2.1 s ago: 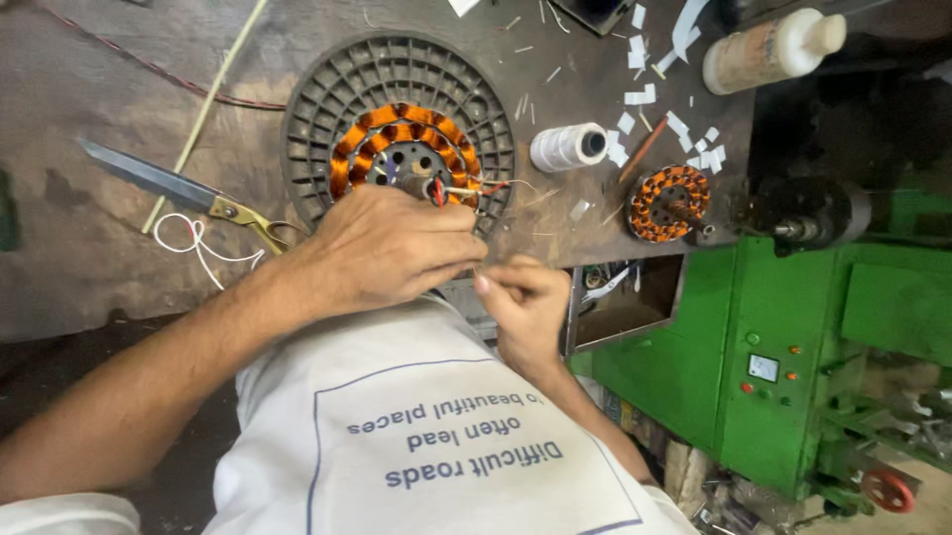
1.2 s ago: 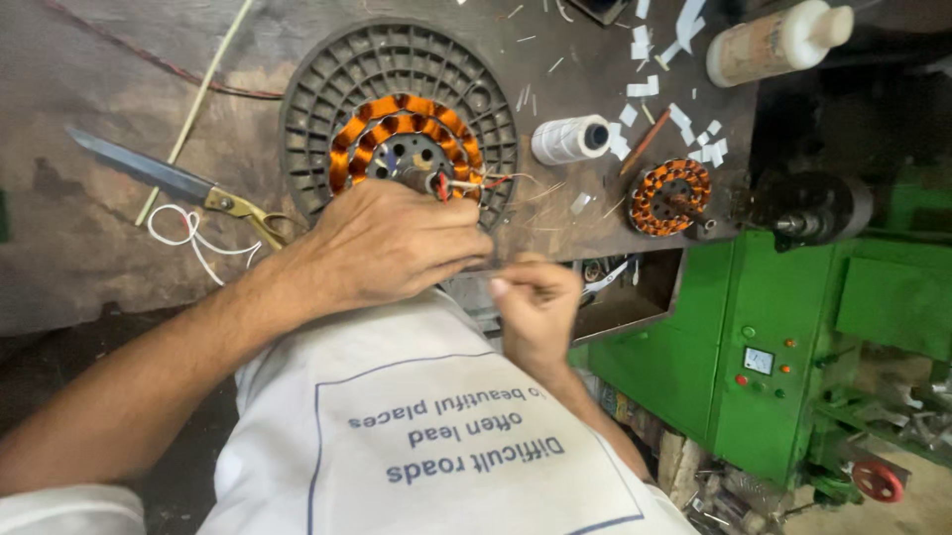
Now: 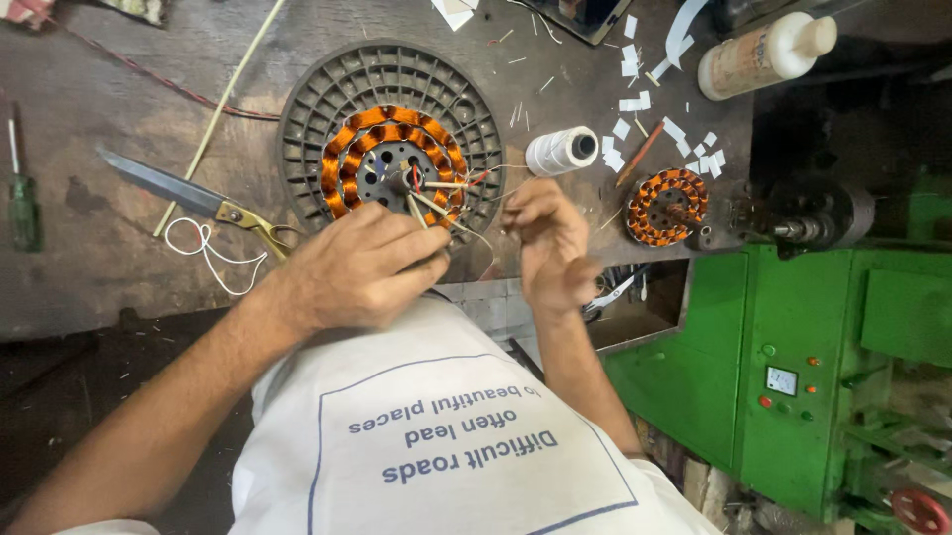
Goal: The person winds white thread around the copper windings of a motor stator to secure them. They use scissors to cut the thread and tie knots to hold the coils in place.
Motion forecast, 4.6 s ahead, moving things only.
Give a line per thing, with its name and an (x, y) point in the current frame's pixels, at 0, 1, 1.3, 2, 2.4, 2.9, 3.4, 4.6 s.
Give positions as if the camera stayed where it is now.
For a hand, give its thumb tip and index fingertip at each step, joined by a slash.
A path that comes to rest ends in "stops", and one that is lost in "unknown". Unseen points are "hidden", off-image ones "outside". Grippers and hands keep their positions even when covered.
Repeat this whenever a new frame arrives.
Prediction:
left hand: (422, 278)/(436, 260) (453, 237)/(459, 211) (456, 235)/(461, 215) (461, 246)/(473, 216) (460, 247)/(470, 224) (463, 239)/(475, 222) (464, 247)/(481, 229) (469, 243)/(477, 232)
right hand: (603, 267)/(523, 226) (504, 236)/(502, 225) (471, 233)/(472, 224) (482, 252)/(486, 242) (490, 244)/(497, 243) (503, 215)/(509, 213) (510, 259)/(512, 251) (506, 260)/(505, 260)

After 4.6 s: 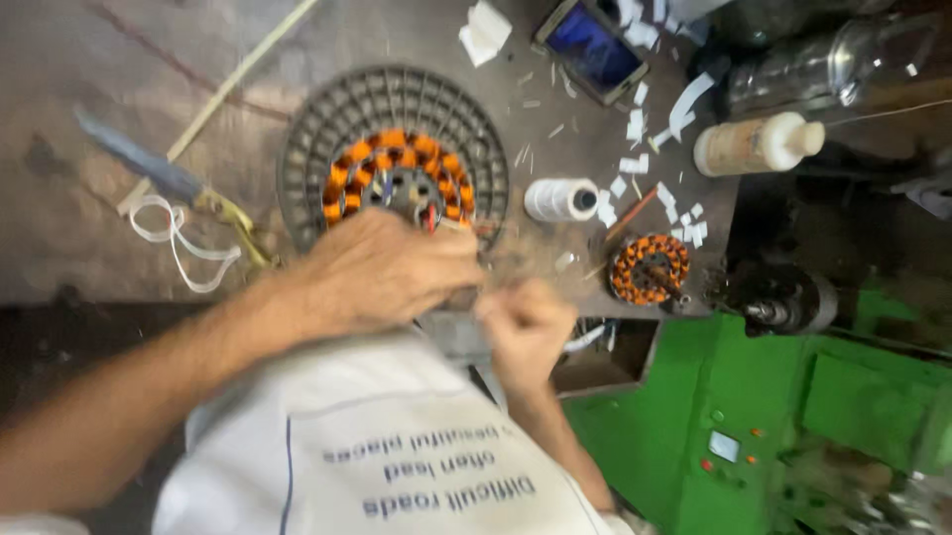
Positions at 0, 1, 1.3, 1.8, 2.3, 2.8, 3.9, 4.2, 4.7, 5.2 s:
large brass-handled scissors: (198, 193) (198, 193) (198, 193) (198, 193) (198, 193) (198, 193) (198, 193) (198, 193) (157, 183) (117, 205)
left hand: (458, 286)/(467, 277) (466, 319)/(468, 298) (478, 328)/(480, 307) (471, 309)/(464, 297) (445, 295)/(455, 267) (438, 292)/(453, 272) (439, 302)/(458, 279) (215, 223)/(191, 194) (199, 224)/(142, 158) (130, 188)/(68, 127)
right hand: (487, 305)/(487, 305) (472, 326)/(474, 320) (505, 306)/(507, 318) (481, 313)/(486, 313) (463, 286)/(470, 280) (467, 267)/(483, 293) (510, 297)/(508, 312) (530, 304)/(518, 316) (479, 292)/(480, 303) (488, 296)/(487, 306)

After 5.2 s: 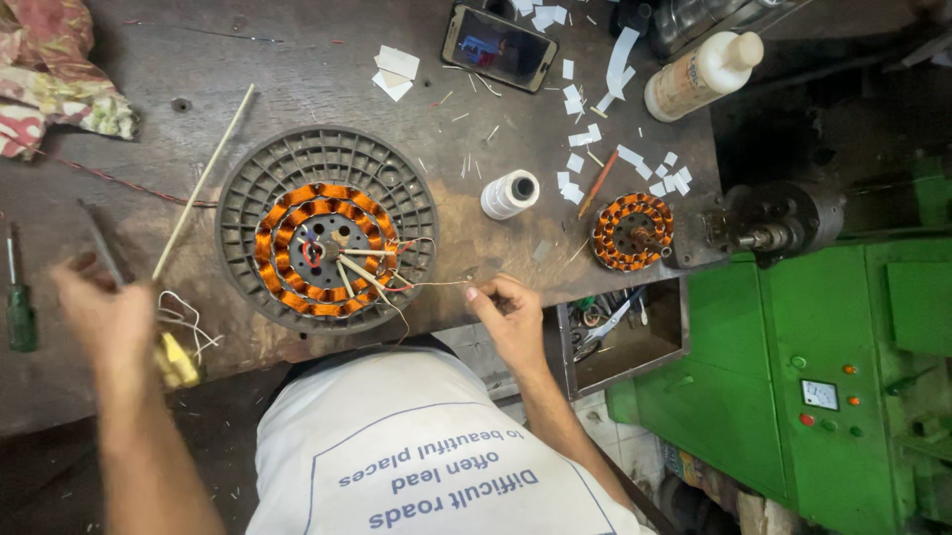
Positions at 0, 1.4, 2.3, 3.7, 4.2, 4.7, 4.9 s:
large copper-wound stator with lead wires: (326, 248) (354, 252) (355, 189) stops
round gray plastic grid stand: (326, 230) (353, 231) (355, 178) stops
large brass-handled scissors: (138, 308) (533, 309) (495, 312) (469, 321) (478, 299) (485, 304) (482, 312)
looped piece of white thread: (184, 321) (449, 306) (448, 321) hidden hidden hidden hidden
left hand: (144, 291)/(83, 256) (251, 235)/(261, 214) (385, 310)/(400, 311) (388, 331)/(400, 313) (416, 340)/(424, 321) (411, 344)/(422, 326) (420, 333)/(427, 323)
right hand: (471, 293)/(473, 303) (576, 304)/(523, 275) (527, 318)/(522, 273) (433, 303)/(429, 319) (444, 296)/(444, 303) (427, 295)/(441, 299) (436, 292)/(445, 298)

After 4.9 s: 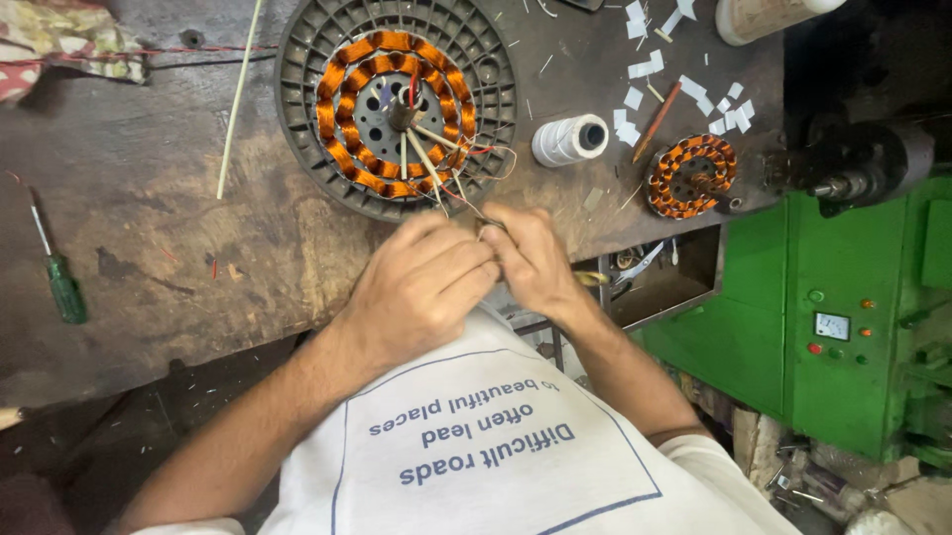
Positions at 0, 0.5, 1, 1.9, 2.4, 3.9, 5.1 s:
large brass-handled scissors: (535, 256) (552, 231) (546, 216) (527, 235) (557, 213) (479, 268) (549, 243)
left hand: (479, 280)/(488, 269) (497, 277)/(503, 263) (499, 281)/(500, 269) (494, 232)/(493, 211) (489, 250)/(488, 236) outside outside
right hand: (486, 233)/(493, 239) (514, 228)/(502, 217) (495, 206)/(502, 218) (493, 231)/(484, 245) (491, 213)/(493, 220) (420, 259)/(426, 247) (425, 264)/(432, 230)

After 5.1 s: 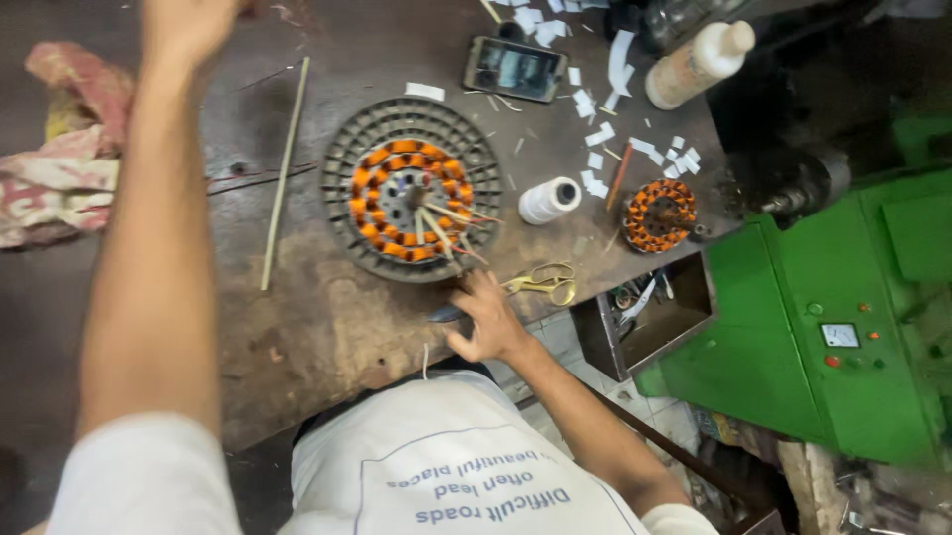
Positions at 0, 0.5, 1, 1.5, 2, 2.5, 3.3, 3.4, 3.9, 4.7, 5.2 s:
large copper-wound stator with lead wires: (411, 201) (387, 215) (408, 262) (416, 259) (421, 258) (420, 260) (415, 255) (414, 254) (416, 255) (415, 260) (425, 254)
round gray plastic grid stand: (411, 190) (393, 206) (412, 238) stops
left hand: outside (317, 263)/(295, 219) (411, 320)/(397, 304) (452, 309)/(443, 292) (444, 299)/(439, 285) (417, 285)/(416, 275) (431, 298)/(438, 289) (430, 299)/(440, 290) (443, 297)/(440, 286) (454, 299)/(435, 289) (453, 312)/(446, 296)
right hand: (449, 328)/(451, 297) (493, 215)/(482, 195) (528, 297)/(517, 269) (464, 284)/(467, 276) (457, 290)/(459, 278) (452, 303)/(451, 281) (465, 290)/(460, 282) (467, 291)/(461, 282) (466, 296)/(467, 283) (478, 308)/(467, 282) (466, 314)/(463, 295)

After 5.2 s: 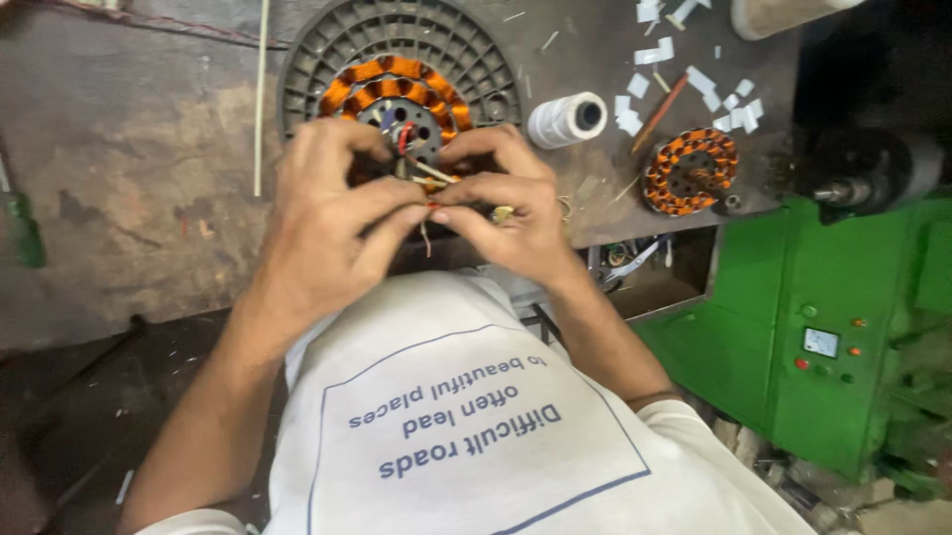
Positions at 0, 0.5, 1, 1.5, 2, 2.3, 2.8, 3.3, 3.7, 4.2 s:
large copper-wound stator with lead wires: (394, 131) (392, 135) (383, 130) (383, 133) (385, 137) (384, 134) (385, 136) (377, 147) (375, 141) (373, 138)
left hand: (417, 216)/(412, 193) (413, 182)/(399, 172) (395, 199)/(397, 190) (410, 217)/(407, 198) (426, 226)/(406, 202) (422, 217)/(409, 201) (393, 238)/(393, 208) (358, 190)/(353, 180) (371, 184)/(356, 178) (365, 185)/(367, 187)
right hand: (436, 222)/(436, 197) (417, 213)/(424, 192) (444, 218)/(439, 202) (438, 224)/(444, 203) (429, 223)/(434, 196) (426, 226)/(438, 194) (426, 267)/(433, 224) (395, 224)/(396, 198) (389, 205)/(395, 187) (412, 225)/(412, 205)

